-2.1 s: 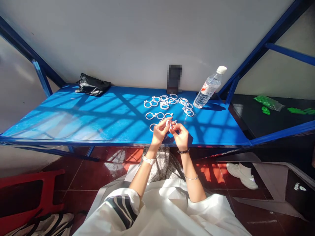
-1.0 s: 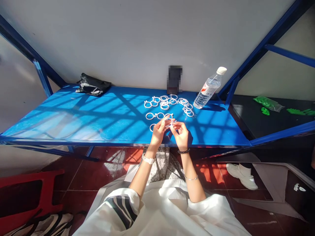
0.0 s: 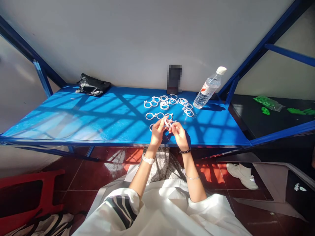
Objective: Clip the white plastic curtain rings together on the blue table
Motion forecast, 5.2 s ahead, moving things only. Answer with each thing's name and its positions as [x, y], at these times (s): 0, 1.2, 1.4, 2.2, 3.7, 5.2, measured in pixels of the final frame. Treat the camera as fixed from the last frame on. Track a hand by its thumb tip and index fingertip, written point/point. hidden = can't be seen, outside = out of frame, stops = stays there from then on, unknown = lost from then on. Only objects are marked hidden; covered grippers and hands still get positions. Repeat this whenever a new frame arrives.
white plastic curtain ring: [167, 123] [170, 124] [170, 124] [171, 122] [173, 120] [173, 120]
left hand: [165, 119]/[169, 117] [166, 121]/[171, 118] [166, 121]/[171, 119] [167, 121]/[171, 116] [171, 124]/[171, 120] [172, 125]/[171, 125]

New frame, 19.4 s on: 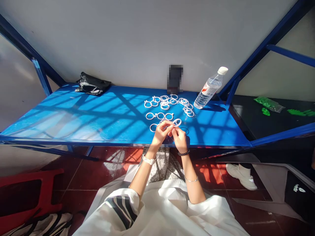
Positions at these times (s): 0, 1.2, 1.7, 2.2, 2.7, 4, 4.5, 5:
white plastic curtain ring: [177, 123] [177, 110] [177, 104] [176, 107] [174, 107] stops
left hand: [175, 126]/[173, 126] [177, 114]/[175, 109] [175, 106]/[177, 99] [173, 111]/[177, 102] [173, 112]/[173, 103] [171, 108]/[172, 101] [173, 110]/[170, 103] [173, 109]/[169, 103]
right hand: [172, 127]/[170, 135] [174, 112]/[173, 124] [176, 106]/[175, 114] [176, 111]/[175, 118] [174, 109]/[175, 115] [172, 111]/[175, 112] [176, 109]/[176, 110] [176, 108]/[176, 110]

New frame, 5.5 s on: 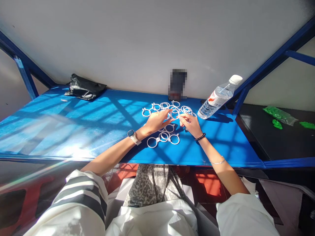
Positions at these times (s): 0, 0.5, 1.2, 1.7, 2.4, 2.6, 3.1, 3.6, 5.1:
white plastic curtain ring: [175, 114] [176, 114] [178, 115] [176, 116] [175, 117] [174, 118] [172, 121] stops
left hand: [174, 120]/[172, 111] [173, 119]/[173, 110] [173, 120]/[174, 111] [176, 122]/[173, 111] [175, 123]/[175, 112] [176, 123]/[172, 114] [173, 119]/[164, 125] [173, 118]/[164, 127] [175, 124]/[168, 124]
right hand: [179, 117]/[178, 120] [178, 119]/[179, 119] [177, 120]/[184, 121] [177, 121]/[183, 121] [178, 121]/[183, 122] [177, 122]/[181, 123] [175, 123]/[176, 125] [177, 120]/[178, 127] [177, 119]/[179, 127]

